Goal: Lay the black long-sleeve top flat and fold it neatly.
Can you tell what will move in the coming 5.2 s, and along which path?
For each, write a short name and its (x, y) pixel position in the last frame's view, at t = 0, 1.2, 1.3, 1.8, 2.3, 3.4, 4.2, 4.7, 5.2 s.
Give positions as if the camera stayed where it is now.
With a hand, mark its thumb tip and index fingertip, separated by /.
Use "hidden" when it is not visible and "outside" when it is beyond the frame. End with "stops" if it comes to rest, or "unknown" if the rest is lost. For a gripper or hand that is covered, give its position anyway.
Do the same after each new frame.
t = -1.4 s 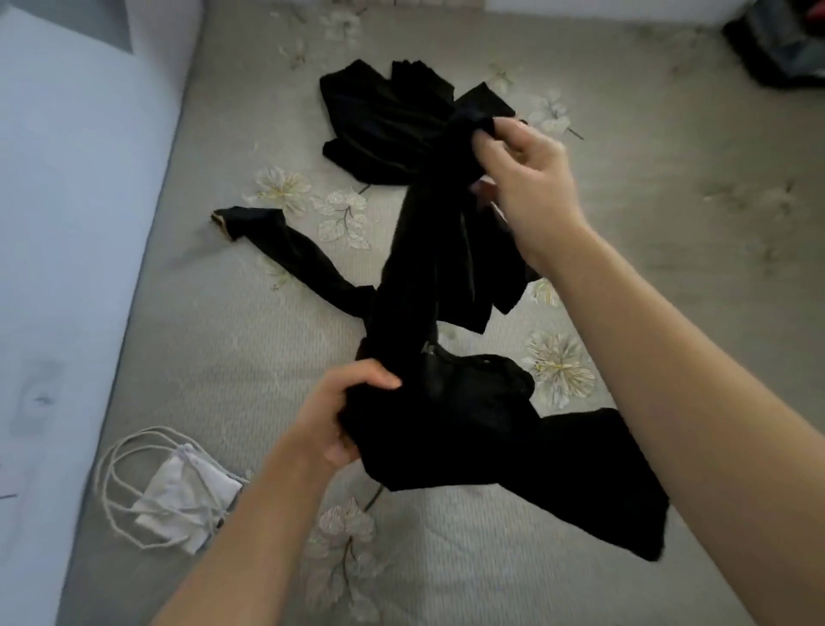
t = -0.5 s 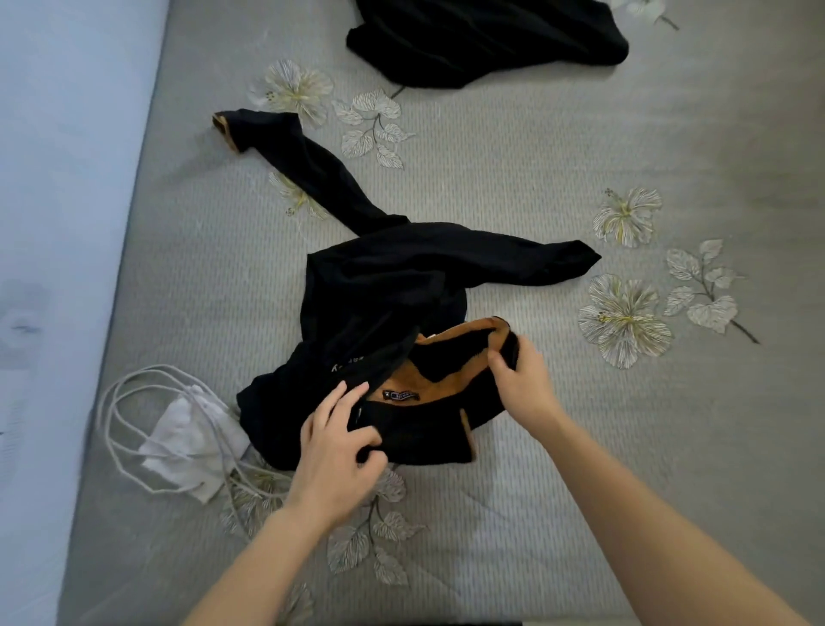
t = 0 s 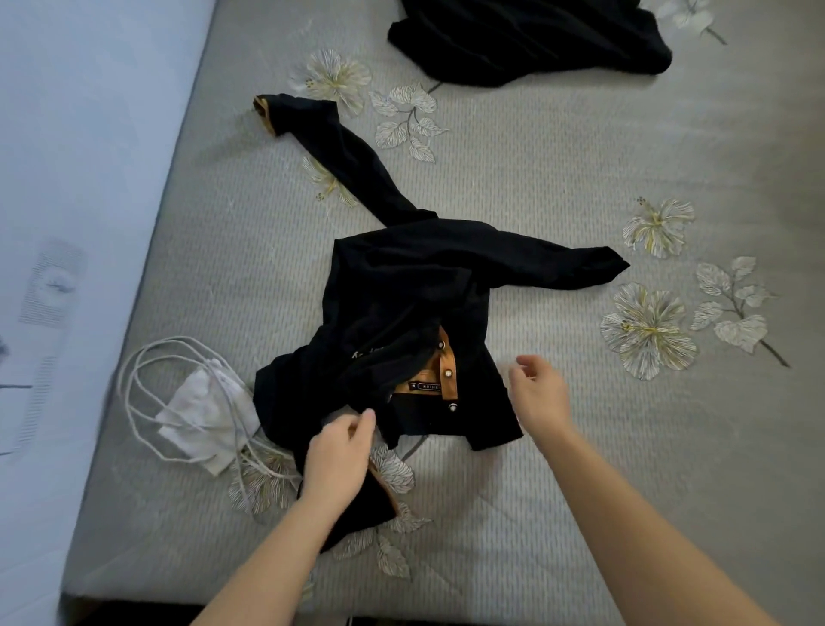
black long-sleeve top with orange trim: (400, 323) hidden hidden hidden outside (727, 333) (653, 302) (666, 286) (647, 303)

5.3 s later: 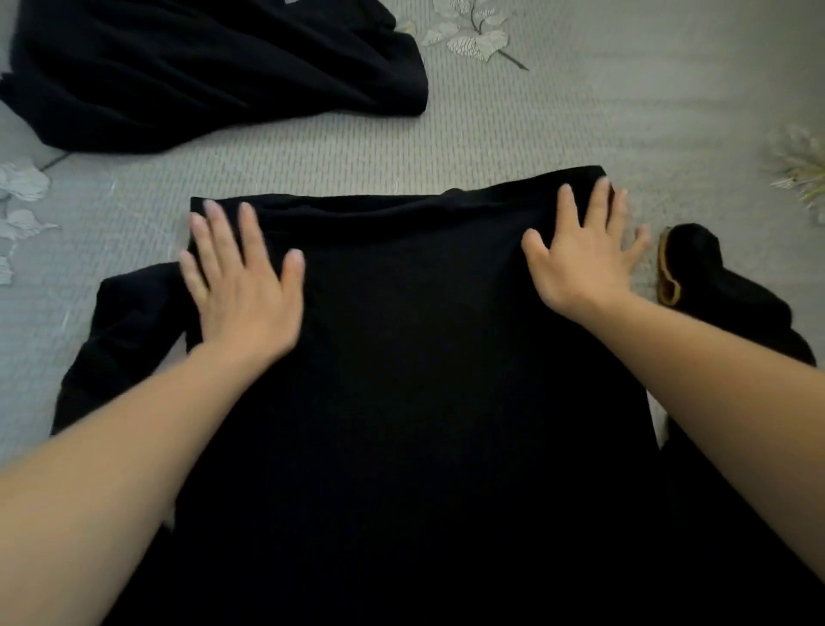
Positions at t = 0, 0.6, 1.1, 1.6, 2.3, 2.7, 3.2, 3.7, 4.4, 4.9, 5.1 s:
black long-sleeve top with orange trim: (419, 497) (445, 482) (447, 482) (414, 493) (364, 471) (369, 464) (413, 518) (431, 544) (423, 519) (420, 526) (435, 533)
left hand: (297, 251)/(241, 206) (321, 284)/(283, 236) (320, 284)/(288, 238) (332, 290)/(296, 247) outside/(588, 532) outside outside (354, 417)/(310, 391) (270, 386)/(289, 369) (223, 416)/(178, 367) (50, 529)/outside
right hand: (531, 229)/(562, 185) (365, 217)/(369, 205) (389, 170)/(378, 152) (454, 364)/(454, 293) outside outside (538, 618)/(505, 545) (576, 607)/(555, 515) (576, 602)/(553, 515) (576, 606)/(556, 516) (570, 610)/(554, 512)

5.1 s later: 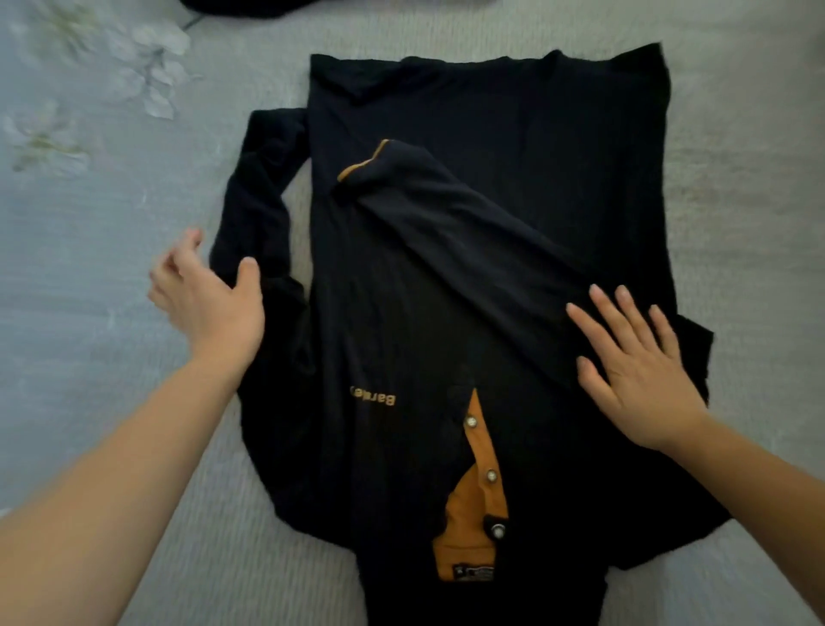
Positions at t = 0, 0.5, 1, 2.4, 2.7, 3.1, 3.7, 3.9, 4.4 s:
black long-sleeve top with orange trim: (487, 316) (474, 332) (457, 340) (501, 328) (494, 330) (503, 328) (502, 325) (504, 329) (498, 315)
left hand: (247, 260)/(196, 238) (65, 315)/(93, 320) (65, 274)/(78, 279) (320, 451)/(310, 386) (320, 452)/(316, 388) (321, 450)/(315, 387) (319, 450)/(314, 386) (319, 450)/(314, 388) (311, 467)/(329, 430)
right hand: (581, 356)/(577, 304) (316, 423)/(319, 349) (302, 416)/(306, 365) (583, 199)/(588, 227) (496, 202)/(529, 193) (575, 191)/(561, 202) (526, 205)/(520, 207) (576, 295)/(569, 289) (580, 176)/(617, 177)

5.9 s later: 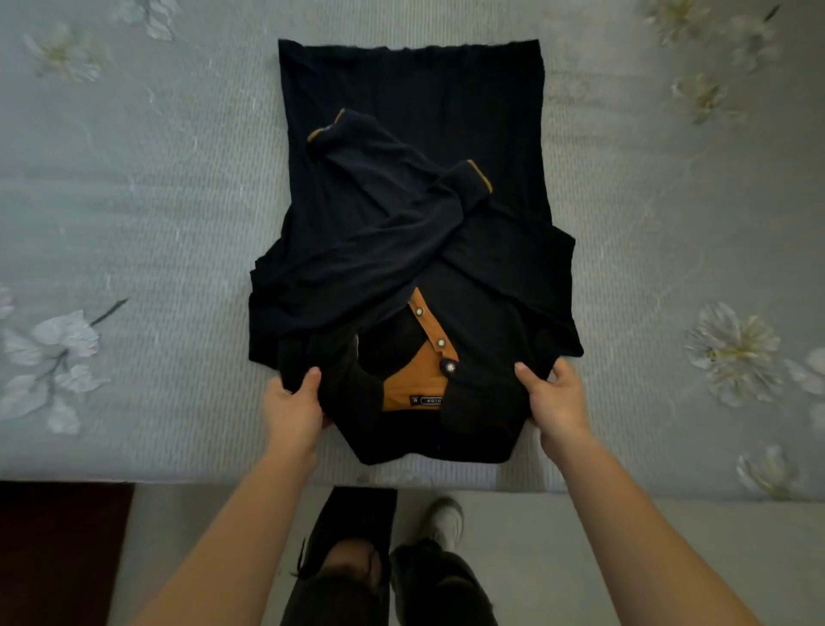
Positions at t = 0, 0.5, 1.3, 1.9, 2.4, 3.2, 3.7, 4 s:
black long-sleeve top with orange trim: (415, 252) (423, 295) (407, 207) (394, 241) (391, 247) (343, 215) (315, 224) (315, 226)
left hand: (314, 366)/(312, 361) (305, 367)/(304, 356) (308, 228)/(250, 214) (260, 253)/(219, 237) (525, 341)/(505, 288) (356, 240)/(356, 209) (257, 301)/(272, 304) (287, 283)/(272, 278)
right hand: (515, 361)/(521, 354) (551, 372)/(561, 343) (544, 223)/(576, 218) (522, 299)/(534, 291) (518, 206)/(539, 216) (414, 131)/(448, 82) (362, 186)/(388, 167) (373, 217)/(383, 227)

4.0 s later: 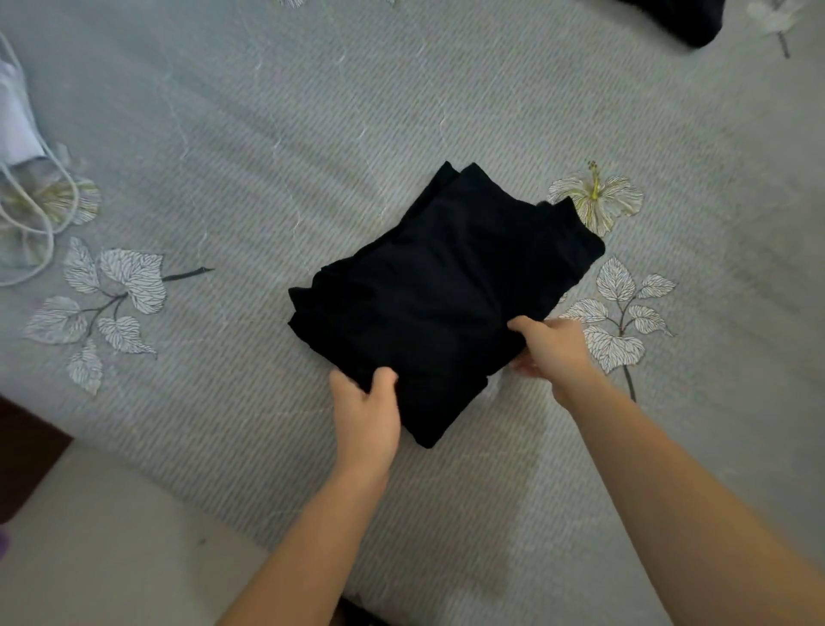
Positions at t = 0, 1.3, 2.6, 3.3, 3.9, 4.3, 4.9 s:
black long-sleeve top with orange trim: (441, 297) (416, 402) hidden hidden outside outside outside
left hand: (391, 366)/(375, 346) (340, 349)/(329, 340) unknown
right hand: (509, 324)/(512, 340) (473, 341)/(478, 336) unknown

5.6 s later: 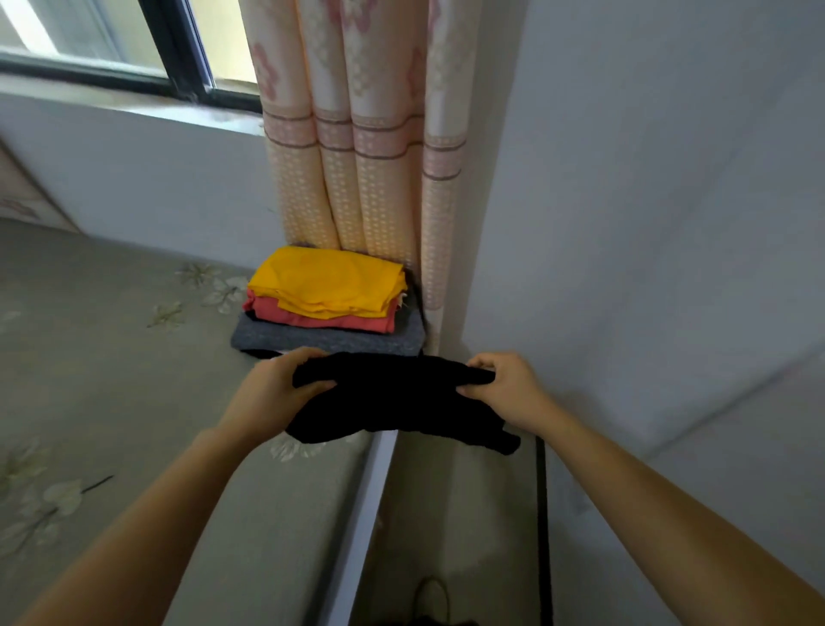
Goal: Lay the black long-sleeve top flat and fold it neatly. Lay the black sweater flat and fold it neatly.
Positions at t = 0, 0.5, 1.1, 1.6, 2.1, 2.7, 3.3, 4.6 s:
black long-sleeve top with orange trim: (400, 395) (351, 244) (333, 251) (331, 261) (335, 280) (335, 280) (335, 280) hidden
left hand: (330, 382)/(330, 359) (304, 220)/(301, 205) (282, 283)/(297, 260) (288, 269)/(294, 275) (311, 278)/(294, 267) (328, 303)/(304, 295) (272, 508)/(245, 514) unknown
right hand: (458, 389)/(462, 384) (400, 239)/(401, 235) (380, 270)/(371, 266) (355, 285)/(361, 293) (351, 307)/(359, 283) (365, 313)/(370, 294) (331, 433)/(317, 410) unknown

